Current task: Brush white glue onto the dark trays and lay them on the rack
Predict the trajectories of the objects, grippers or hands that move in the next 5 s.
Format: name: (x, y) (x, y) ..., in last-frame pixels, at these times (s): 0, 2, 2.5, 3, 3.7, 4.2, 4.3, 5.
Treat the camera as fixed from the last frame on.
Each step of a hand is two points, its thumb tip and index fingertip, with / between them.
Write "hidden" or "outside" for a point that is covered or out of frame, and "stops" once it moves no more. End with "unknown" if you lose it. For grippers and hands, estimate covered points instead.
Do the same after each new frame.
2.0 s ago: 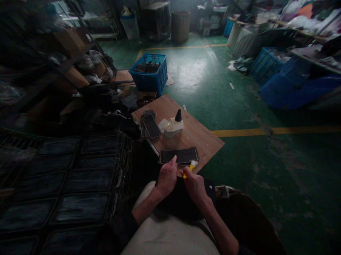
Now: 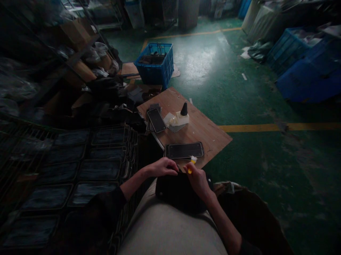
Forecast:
yellow-handled glue brush: (191, 165) (171, 141) (185, 130) (172, 127) (160, 123) (159, 115) (159, 115) (154, 111)
dark rectangular tray: (181, 191) (138, 129) (163, 131) (164, 131) (158, 125) stops
right hand: (186, 167)/(186, 171) (165, 150)/(167, 153) (178, 139)/(176, 136) unknown

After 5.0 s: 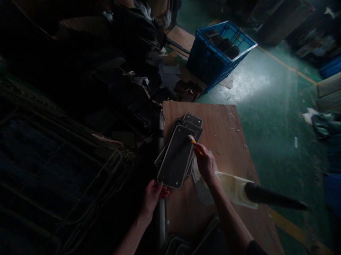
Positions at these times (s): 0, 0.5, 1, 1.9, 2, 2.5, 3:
yellow-handled glue brush: (196, 145) (182, 192) (194, 139) (171, 174) (168, 187) (193, 137) (190, 175)
left hand: (165, 182)/(161, 185) (164, 182)/(162, 185) (164, 181)/(163, 185) (161, 180)/(160, 183) (161, 180)/(160, 183) (161, 180)/(159, 182) (161, 181)/(158, 179)
right hand: (195, 149)/(194, 145) (184, 198)/(180, 194) (194, 143)/(192, 139) (173, 181)/(170, 178) (172, 193)/(168, 190) (195, 142)/(193, 138) (192, 185)/(188, 180)

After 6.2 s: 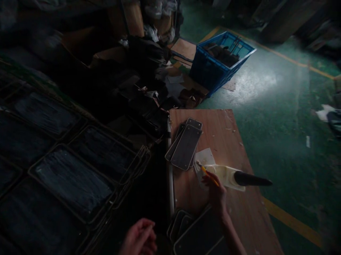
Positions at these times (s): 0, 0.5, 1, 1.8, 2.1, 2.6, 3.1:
yellow-handled glue brush: (206, 174) (200, 136) (190, 165) (190, 136) (183, 163) (198, 133) (192, 161)
right hand: (208, 180)/(207, 173) (200, 140)/(199, 138) (192, 168)/(189, 167) (192, 140)/(190, 138) (186, 163)/(183, 162) (199, 137)/(197, 135) (195, 164)/(192, 162)

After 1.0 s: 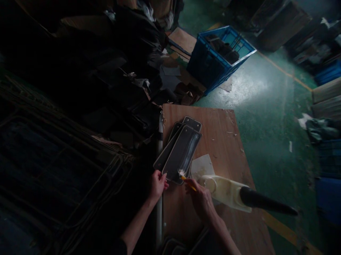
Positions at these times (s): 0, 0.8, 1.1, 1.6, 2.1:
yellow-handled glue brush: (187, 181) (189, 140) (177, 176) (198, 136) (190, 175)
right hand: (189, 185)/(184, 182) (190, 145)/(187, 143) (181, 177)/(177, 176) (199, 141)/(197, 138) (193, 180)/(189, 175)

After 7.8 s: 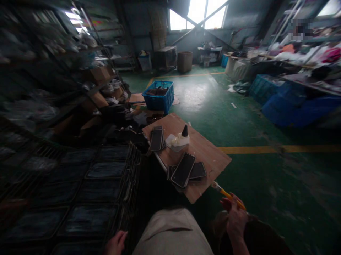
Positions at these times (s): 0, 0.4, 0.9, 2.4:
yellow-handled glue brush: (226, 194) (222, 190) (214, 189) (201, 184)
left hand: (126, 234)/(127, 241) (155, 198)/(160, 189) (177, 166)/(176, 162) (179, 168)/(181, 169)
right hand: (233, 196)/(231, 194) (227, 189)/(226, 190) (210, 188)/(212, 189) (188, 182)/(191, 180)

